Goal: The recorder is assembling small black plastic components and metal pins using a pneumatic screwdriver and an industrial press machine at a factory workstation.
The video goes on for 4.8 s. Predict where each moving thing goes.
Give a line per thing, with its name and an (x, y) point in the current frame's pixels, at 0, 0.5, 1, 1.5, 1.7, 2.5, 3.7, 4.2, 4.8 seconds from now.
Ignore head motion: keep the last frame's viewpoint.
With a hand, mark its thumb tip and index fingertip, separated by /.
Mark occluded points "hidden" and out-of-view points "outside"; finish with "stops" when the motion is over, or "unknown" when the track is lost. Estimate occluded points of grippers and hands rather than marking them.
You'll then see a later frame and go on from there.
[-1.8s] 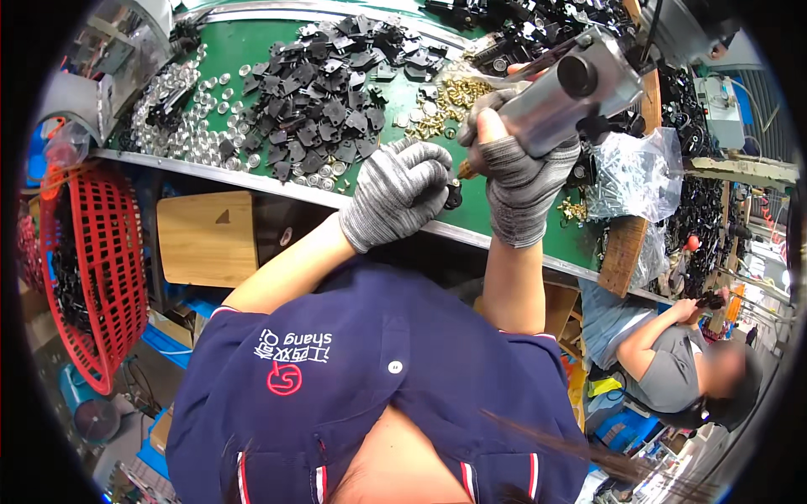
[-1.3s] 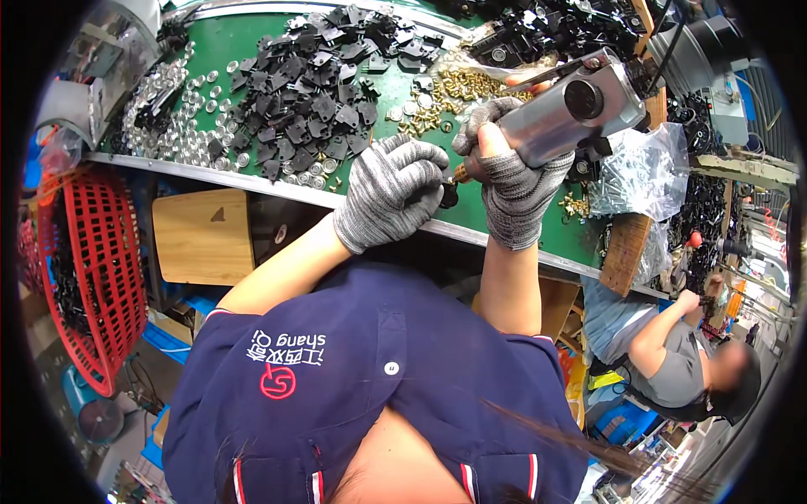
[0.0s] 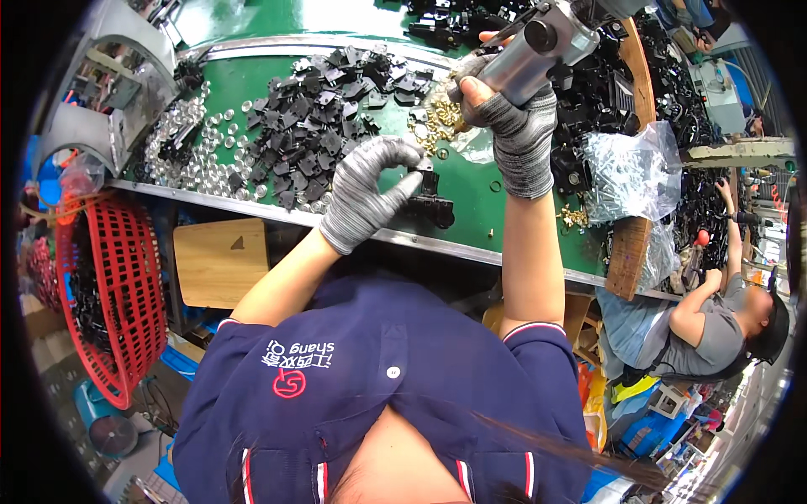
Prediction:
silver pneumatic screwdriver: (532, 57) (424, 12) stops
black plastic latch assembly: (426, 203) (423, 203) (526, 133) hidden hidden hidden hidden hidden hidden
black plastic latch assembly: (180, 139) (180, 139) (180, 139) (180, 139) (180, 139) (180, 139) (437, 200) (432, 197) (445, 200)
flat black plastic cover: hidden hidden hidden hidden hidden hidden (468, 175) (495, 186) (483, 198)
left hand: (415, 174)/(414, 164) (402, 160)/(406, 148) (407, 170)/(408, 160) (409, 170)/(409, 160) (421, 173)/(420, 161) (261, 106)/(239, 88) (410, 234)/(420, 207) (412, 216)/(429, 190) (434, 209)/(440, 192)
right hand: (463, 88)/(485, 39) (421, 226)/(423, 185) (545, 134)/(519, 128) outside outside (460, 171)/(459, 168) (471, 175)/(463, 165) (497, 192)/(499, 178) (464, 208)/(469, 180)

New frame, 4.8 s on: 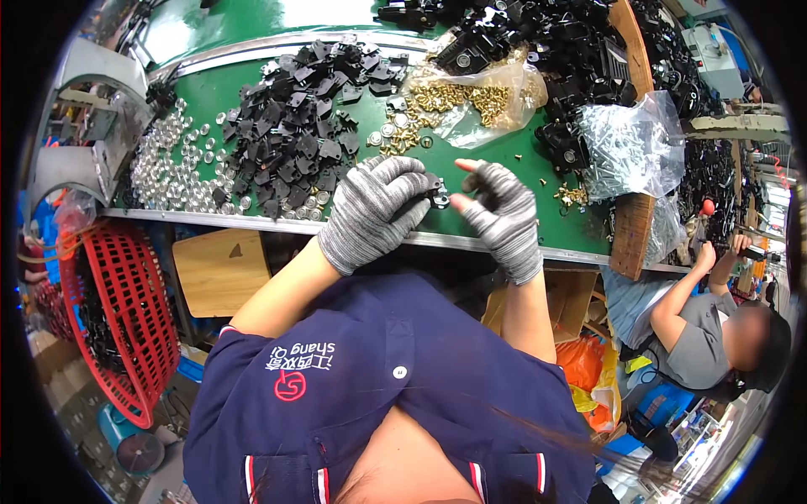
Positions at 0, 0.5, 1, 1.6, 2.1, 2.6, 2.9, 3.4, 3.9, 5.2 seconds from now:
silver pneumatic screwdriver: outside outside outside outside outside (396, 1) (396, 1) (396, 1) (396, 1) (522, 96)
black plastic latch assembly: (431, 194) (428, 195) (408, 189) (408, 189) (408, 189) (408, 189) (412, 195) stops
left hand: (422, 203)/(426, 185) (416, 203)/(421, 187) (384, 94)/(363, 52) outside outside (396, 162)/(387, 134) (416, 204)/(414, 182) (414, 205)/(417, 194) stops
right hand: (453, 199)/(457, 168) (426, 217)/(433, 179) (497, 73)/(504, 57) outside outside (439, 165)/(438, 145) (418, 218)/(431, 159) (413, 219)/(421, 178) (418, 216)/(426, 170) (433, 126)/(454, 65)

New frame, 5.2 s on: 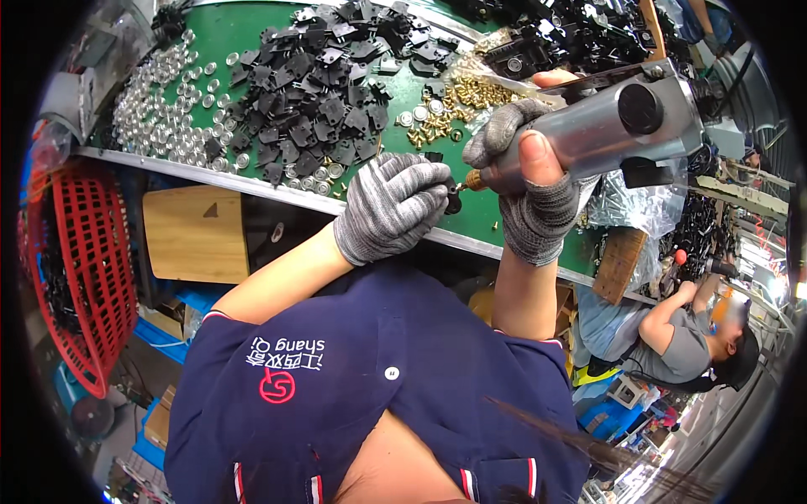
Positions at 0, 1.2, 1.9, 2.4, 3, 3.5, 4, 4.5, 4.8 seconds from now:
silver pneumatic screwdriver: (595, 129) (580, 146) outside outside outside (564, 50) outside outside outside
black plastic latch assembly: (445, 192) (446, 202) (506, 137) hidden hidden hidden hidden hidden hidden
left hand: (438, 203)/(441, 192) (437, 207)/(442, 198) (364, 135)/(379, 117) (324, 85)/(332, 70) (551, 21)/outside (562, 148)/(606, 63) (580, 23)/outside (586, 41)/outside (584, 33)/outside
right hand: (518, 133)/(537, 74) (481, 169)/(509, 100) (500, 157)/(515, 122) (598, 0)/outside (433, 117)/(436, 101) (435, 107)/(435, 92) (493, 118)/(496, 109) (488, 124)/(490, 114) (497, 127)/(502, 116)

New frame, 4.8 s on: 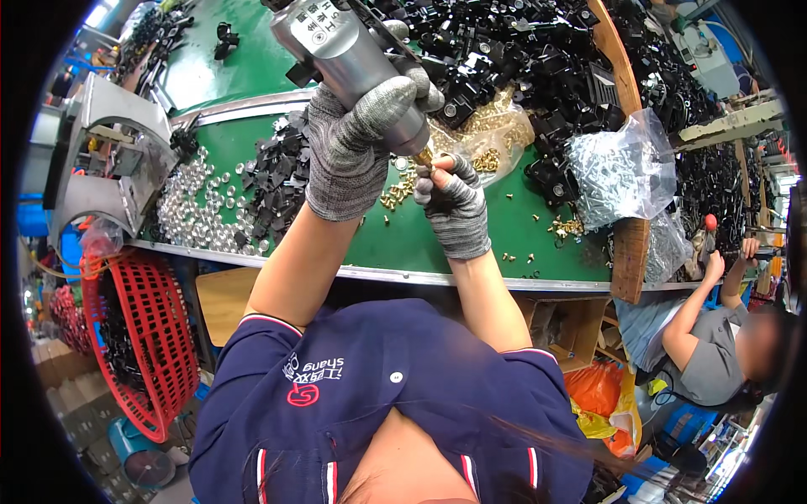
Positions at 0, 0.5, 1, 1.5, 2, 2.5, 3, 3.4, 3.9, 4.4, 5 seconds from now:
silver pneumatic screwdriver: (353, 60) (357, 66) (379, 61) (319, 13) stops
black plastic latch assembly: (183, 140) (183, 140) (183, 140) (183, 140) (183, 140) (186, 135) (403, 228) (405, 239) (413, 239) (427, 244) (426, 244)
flat black plastic cover: hidden hidden hidden hidden (417, 197) (442, 222) (467, 208) (460, 213) (439, 228) (437, 250) (433, 250)
left hand: (402, 88)/(397, 42) (412, 101)/(405, 41) (427, 115)/(416, 63) (298, 97)/(299, 53) (230, 153)/(220, 136) (185, 122)/(181, 121) (417, 254)/(410, 231) (391, 245)/(397, 217) (402, 245)/(400, 222) (420, 248)/(426, 230) (423, 246)/(427, 233)
right hand: (439, 174)/(441, 163) (445, 173)/(436, 160) (423, 184)/(412, 174) (357, 168)/(357, 161) (404, 207)/(402, 191) (433, 229)/(430, 213) (466, 209)/(467, 196) (459, 216)/(459, 197) (450, 234)/(442, 218) (437, 261)/(445, 234) (451, 219)/(469, 178)

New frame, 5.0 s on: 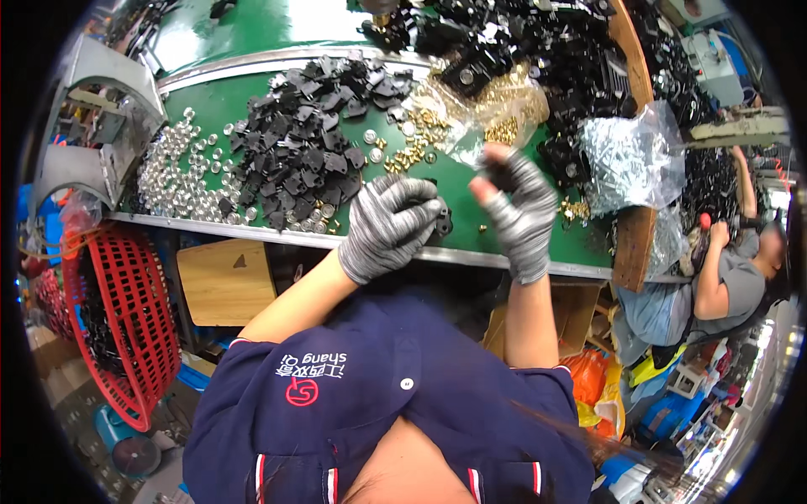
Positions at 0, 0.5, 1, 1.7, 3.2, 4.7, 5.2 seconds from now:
silver pneumatic screwdriver: (380, 6) outside (547, 69) (545, 140) (564, 73) outside outside
black plastic latch assembly: (223, 8) (223, 8) (223, 8) (223, 8) (223, 8) (223, 8) outside
left hand: (431, 219)/(438, 205) (439, 224)/(441, 211) (437, 225)/(441, 212) (434, 226)/(436, 214) (428, 226)/(430, 216) outside outside/(255, 1)
right hand: (467, 191)/(488, 149) outside (523, 37)/(500, 24) (500, 135)/(493, 102) (506, 114)/(514, 48) (615, 55)/(627, 40) (509, 203)/(507, 195)

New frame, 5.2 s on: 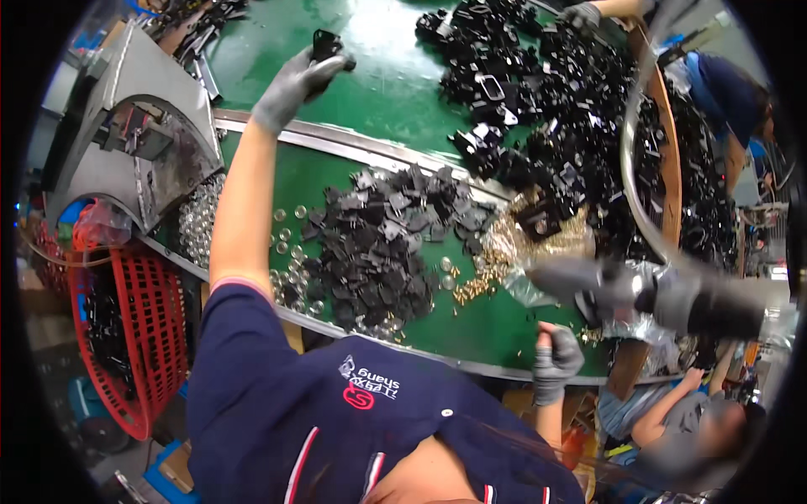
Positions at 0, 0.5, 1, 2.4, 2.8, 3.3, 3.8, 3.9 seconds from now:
black plastic latch assembly: (329, 50) (470, 343) (468, 349) (468, 349) (468, 349) (468, 353) (472, 341) (475, 333)
flat black plastic cover: hidden hidden (465, 234) (432, 338) (452, 335) (468, 355) hidden hidden
left hand: (342, 66)/(340, 62) (443, 340)/(467, 317) (434, 335)/(448, 313) (420, 339)/(434, 327) (461, 342)/(466, 334) (460, 349)/(469, 343) (464, 335)/(472, 335) (466, 330)/(474, 330)
right hand: (544, 333)/(542, 326) (469, 340)/(478, 312) (455, 242)/(473, 226) (489, 285)/(494, 276) (496, 307)/(497, 300) (475, 357)/(480, 350) (486, 349)/(488, 341) (486, 347)/(488, 338)

